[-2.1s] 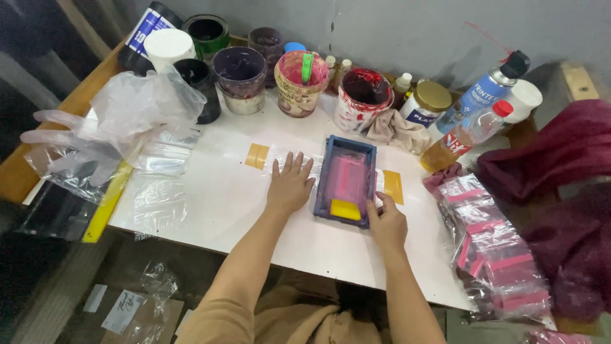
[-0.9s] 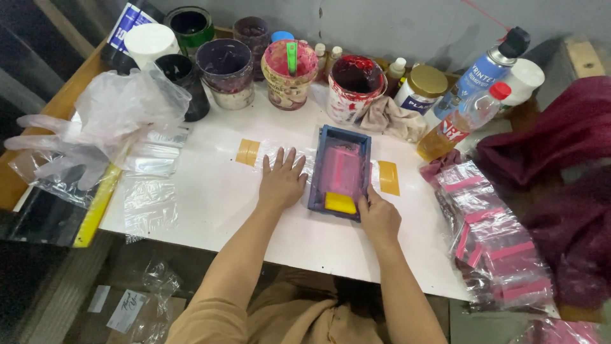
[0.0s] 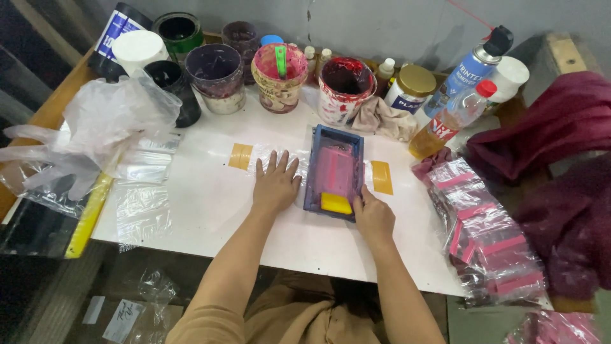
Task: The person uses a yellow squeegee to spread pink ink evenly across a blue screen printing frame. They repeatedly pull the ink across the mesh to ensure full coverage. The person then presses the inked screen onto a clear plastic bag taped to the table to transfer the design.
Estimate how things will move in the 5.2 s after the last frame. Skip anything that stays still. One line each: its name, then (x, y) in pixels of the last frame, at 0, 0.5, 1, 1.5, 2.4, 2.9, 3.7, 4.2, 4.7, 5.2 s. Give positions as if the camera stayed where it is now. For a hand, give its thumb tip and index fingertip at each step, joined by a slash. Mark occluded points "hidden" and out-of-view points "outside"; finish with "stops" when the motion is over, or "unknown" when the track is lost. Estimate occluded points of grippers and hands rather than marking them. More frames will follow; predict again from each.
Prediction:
blue screen printing frame: (335, 174) (335, 173) (336, 173) (385, 166) (309, 169) (300, 169) stops
yellow squeegee: (335, 204) (335, 204) (335, 204) (382, 196) (305, 202) (291, 200) (301, 200) stops
left hand: (301, 176)/(297, 161) (300, 176)/(297, 161) (300, 177)/(297, 161) (290, 173)/(288, 157) (285, 196)/(273, 181) (268, 189)/(266, 188) (277, 193)/(275, 191) (275, 191)/(273, 185) stops
right hand: (355, 198)/(362, 188) (356, 198)/(362, 188) (357, 198)/(364, 187) (397, 196)/(402, 189) (323, 198)/(332, 181) (307, 205)/(323, 185) (320, 204)/(326, 192) (318, 200)/(326, 188) stops

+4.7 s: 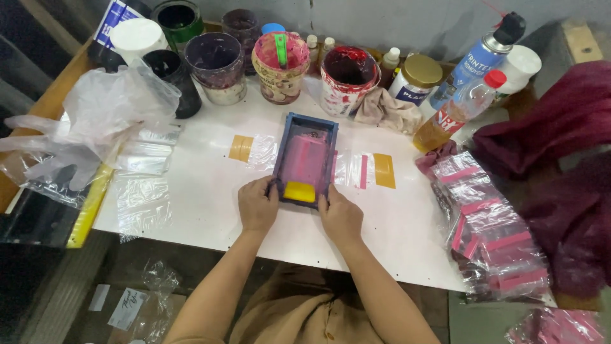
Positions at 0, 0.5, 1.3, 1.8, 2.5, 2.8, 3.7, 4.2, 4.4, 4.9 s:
yellow squeegee: (300, 192) (300, 192) (300, 192) (300, 192) (300, 192) (300, 192) (299, 192) (301, 194) (301, 193) (304, 176)
left hand: (276, 185)/(276, 179) (276, 186)/(276, 181) (275, 186)/(273, 177) (275, 187)/(274, 180) (276, 187)/(274, 181) (275, 187)/(274, 180) (279, 190)/(275, 155) (269, 193)/(285, 144) (270, 188)/(288, 144) (273, 162)/(284, 145)
right hand: (320, 196)/(328, 184) (321, 196)/(329, 184) (321, 197)/(329, 187) (322, 198)/(328, 182) (322, 197)/(328, 181) (320, 197)/(328, 183) (311, 197)/(313, 185) (310, 203)/(309, 196) (306, 201)/(305, 195) (308, 179)/(306, 175)

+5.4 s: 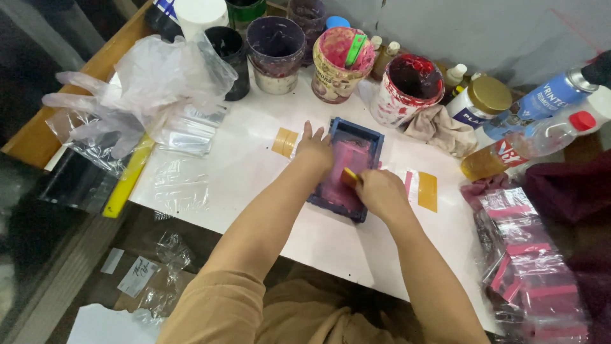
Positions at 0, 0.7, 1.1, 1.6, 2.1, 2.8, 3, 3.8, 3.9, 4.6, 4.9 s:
yellow squeegee: (351, 178) (365, 159) (356, 147) (343, 186) (355, 148) (354, 162) (355, 149) (351, 146) (349, 147) (355, 146) (345, 169)
right hand: (358, 183)/(364, 188) (373, 163)/(370, 158) (364, 151)/(362, 146) (352, 193)/(350, 192) (363, 150)/(365, 154) (363, 164)/(362, 167) (366, 152)/(363, 154) (362, 150)/(357, 150) (358, 150)/(352, 150) (363, 149)/(362, 152) (355, 174)/(353, 176)

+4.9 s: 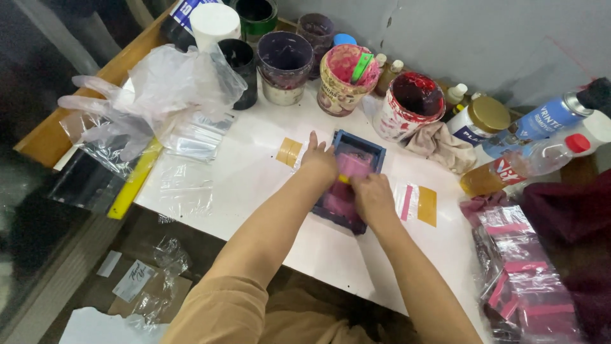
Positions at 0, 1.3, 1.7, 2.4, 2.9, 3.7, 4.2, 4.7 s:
yellow squeegee: (347, 180) (351, 190) (352, 161) (358, 159) (344, 208) (345, 190) (337, 212) (342, 214)
left hand: (324, 168)/(333, 159) (328, 167)/(335, 161) (325, 166)/(335, 159) (323, 172)/(335, 162) (326, 166)/(335, 158) (325, 168)/(335, 158) (309, 162)/(310, 134) (317, 171)/(315, 156)
right hand: (357, 185)/(354, 187) (364, 192)/(360, 197) (360, 161)/(357, 164) (368, 161)/(366, 165) (356, 214)/(353, 216) (354, 194)/(351, 196) (341, 222)/(343, 211) (365, 210)/(376, 204)

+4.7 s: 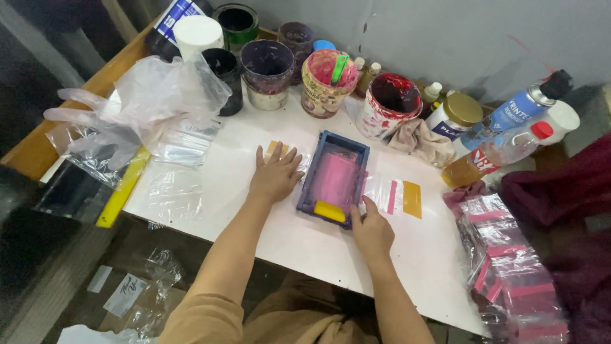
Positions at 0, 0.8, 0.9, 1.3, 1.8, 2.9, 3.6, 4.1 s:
blue screen printing frame: (334, 179) (334, 178) (334, 178) (335, 177) (335, 179) (327, 166) (302, 162) (303, 166)
yellow squeegee: (329, 212) (329, 212) (329, 212) (329, 212) (333, 215) (324, 202) (292, 199) (293, 199)
right hand: (352, 206)/(362, 200) (347, 209)/(358, 198) (348, 208)/(358, 198) (348, 209)/(358, 198) (350, 210)/(359, 198) (344, 200)/(354, 187) (308, 204)/(322, 189) (306, 221)/(321, 189)

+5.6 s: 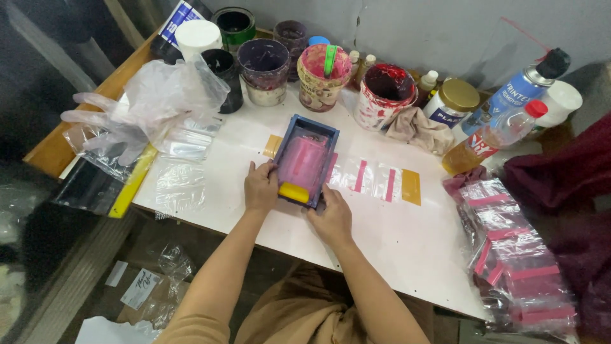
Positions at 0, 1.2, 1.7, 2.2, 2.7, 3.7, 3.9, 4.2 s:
left hand: (276, 172)/(279, 169) (277, 171)/(278, 165) (277, 172)/(277, 164) (277, 171)/(279, 165) (276, 170)/(280, 165) (275, 165)/(278, 139) (273, 175)/(288, 134) (267, 166)/(291, 132)
right hand: (307, 213)/(321, 184) (307, 212)/(319, 184) (321, 208)/(322, 189) (317, 209)/(316, 190) (319, 209)/(317, 195) (303, 198)/(308, 187) (295, 199)/(297, 185) (295, 200)/(295, 187)

